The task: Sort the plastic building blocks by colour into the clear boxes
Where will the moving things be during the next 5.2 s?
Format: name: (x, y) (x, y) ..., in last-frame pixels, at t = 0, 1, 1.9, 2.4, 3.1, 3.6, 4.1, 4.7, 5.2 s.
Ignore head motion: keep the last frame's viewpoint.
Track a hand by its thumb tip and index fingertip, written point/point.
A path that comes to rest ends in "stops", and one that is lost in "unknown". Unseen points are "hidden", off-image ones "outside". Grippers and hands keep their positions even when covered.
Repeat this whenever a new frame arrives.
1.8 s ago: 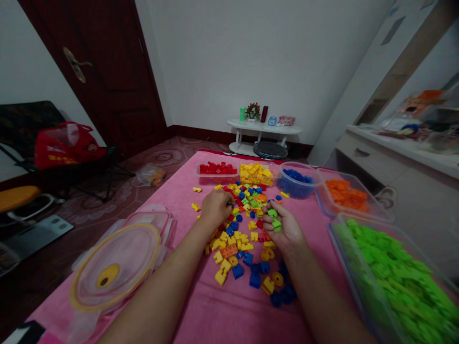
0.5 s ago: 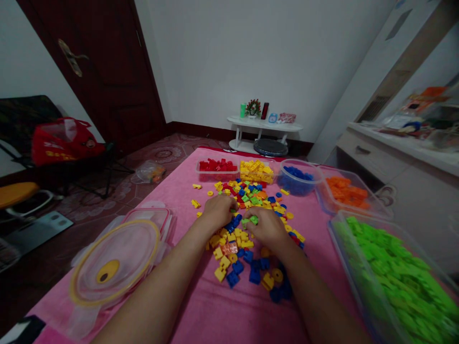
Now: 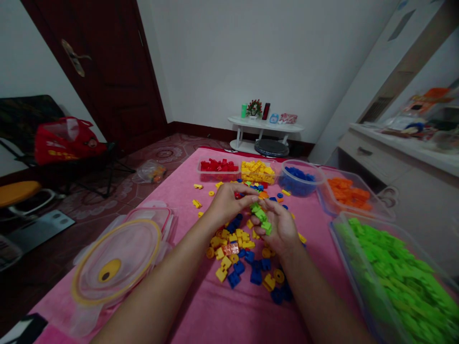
handful of green blocks: (262, 218) (271, 217) (268, 215) (268, 216) (281, 220) (449, 267) hidden hidden hidden
left hand: (256, 198)/(258, 194) (232, 193)/(237, 189) (226, 184)/(231, 181) (225, 208)/(225, 203) (226, 208)/(231, 209) (229, 209)/(233, 210) (232, 219)/(237, 215) (241, 204)/(241, 204) (241, 214)/(246, 210)
right hand: (265, 202)/(257, 200) (265, 200)/(264, 202) (265, 199)/(263, 202) (263, 200)/(263, 202) (279, 202)/(277, 200) (419, 239)/(412, 236) (288, 207)/(282, 206) (257, 195)/(253, 198) (248, 204)/(244, 208)

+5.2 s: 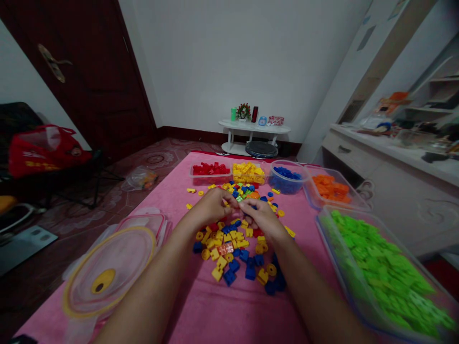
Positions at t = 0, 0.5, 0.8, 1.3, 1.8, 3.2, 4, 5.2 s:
handful of blue blocks: hidden hidden (258, 206) (253, 211) hidden (268, 203) hidden hidden
pile of mixed-colour blocks: (239, 240) (239, 240) (239, 240) (239, 240) (239, 240) (239, 240) (239, 240) (244, 219)
left hand: (234, 214)/(238, 210) (227, 228)/(237, 224) (228, 228)/(237, 225) (222, 230)/(231, 224) (225, 235)/(234, 222) (250, 198)/(251, 184) (216, 178)/(220, 173) (215, 200)/(208, 190)
right hand: (240, 204)/(236, 208) (244, 226)/(241, 225) (250, 208)/(250, 209) (251, 198)/(247, 201) (247, 213)/(246, 211) (270, 188)/(268, 189) (249, 206)/(247, 203) (258, 190)/(260, 194)

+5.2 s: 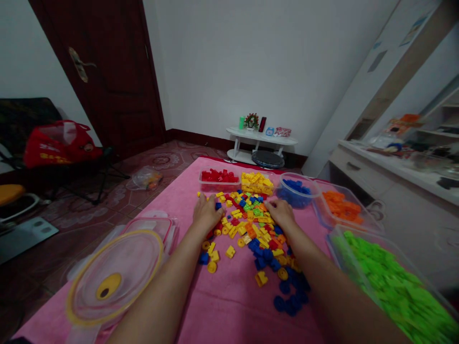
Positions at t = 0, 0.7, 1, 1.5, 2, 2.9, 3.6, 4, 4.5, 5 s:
pile of mixed-colour blocks: (251, 231) (248, 229) (241, 233) (239, 232) (239, 232) (252, 241) (267, 245) stops
left hand: (223, 209)/(216, 197) (219, 205)/(212, 193) (215, 204)/(208, 193) (222, 201)/(220, 191) (220, 196)/(221, 192) (235, 209)/(237, 206) (231, 216)/(234, 215) (227, 237)/(230, 227) (224, 191)/(226, 185) (208, 248)/(202, 241)
right hand: (267, 202)/(269, 206) (255, 191)/(256, 197) (234, 198)/(233, 194) (233, 200)/(230, 198) (229, 197)/(226, 201) (269, 200)/(267, 205) (260, 222)/(256, 222) (245, 244)/(241, 237) (241, 223)/(237, 220) (219, 240)/(211, 246)

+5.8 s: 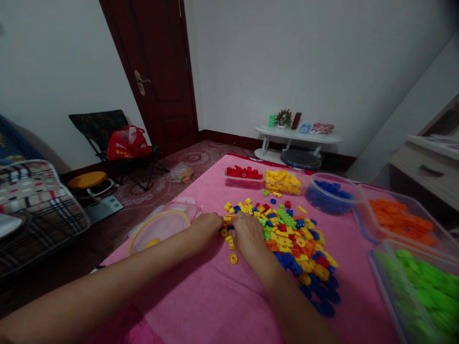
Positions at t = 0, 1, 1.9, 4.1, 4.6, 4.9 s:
left hand: (219, 230)/(220, 232) (231, 152)/(235, 156) (235, 170)/(235, 165) unknown
right hand: (232, 229)/(232, 228) (294, 187)/(289, 187) (283, 193)/(279, 194) (280, 197)/(277, 199) (291, 198)/(280, 196) (294, 198)/(285, 198)

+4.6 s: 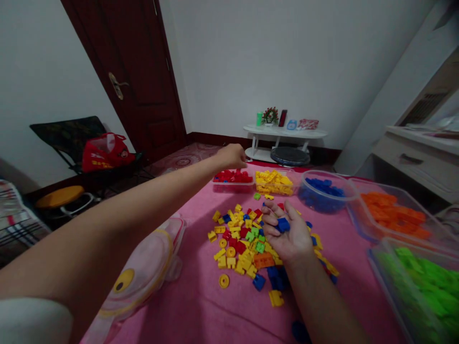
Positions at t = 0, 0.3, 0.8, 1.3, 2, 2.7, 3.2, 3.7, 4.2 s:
handful of blue blocks: (283, 226) (284, 225) (284, 225) (277, 227) (285, 225) (271, 230) (283, 224) (269, 227) (333, 213)
left hand: (247, 172)/(244, 171) (225, 176)/(220, 167) (225, 176)/(221, 167) (265, 200)/(267, 199) (224, 183)/(226, 181) (262, 214)/(270, 213) (226, 220)/(229, 218) (271, 204)/(271, 200) (238, 192)/(237, 189)
right hand: (283, 203)/(271, 203) (286, 202)/(276, 204) (285, 202)/(275, 204) (279, 202)/(269, 205) (286, 203)/(277, 205) (271, 202)/(264, 209) (288, 200)/(271, 203) (278, 200)/(265, 208) (338, 200)/(333, 197)

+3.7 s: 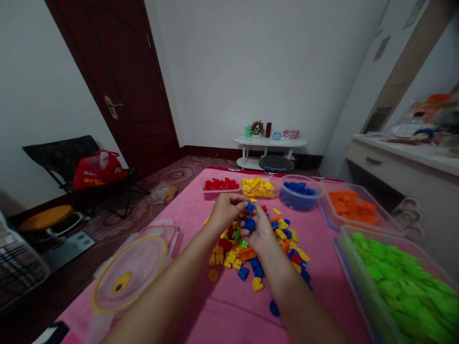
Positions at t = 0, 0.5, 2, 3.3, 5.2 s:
handful of blue blocks: (250, 224) (300, 208) hidden hidden hidden
left hand: (249, 204)/(250, 201) (223, 196)/(223, 194) (254, 234)/(258, 230) (248, 253)/(251, 246) (241, 232)/(244, 229)
right hand: (256, 201)/(245, 208) (303, 197)/(298, 195) (277, 214)/(275, 207) (270, 218)/(269, 211) (269, 226)/(264, 217)

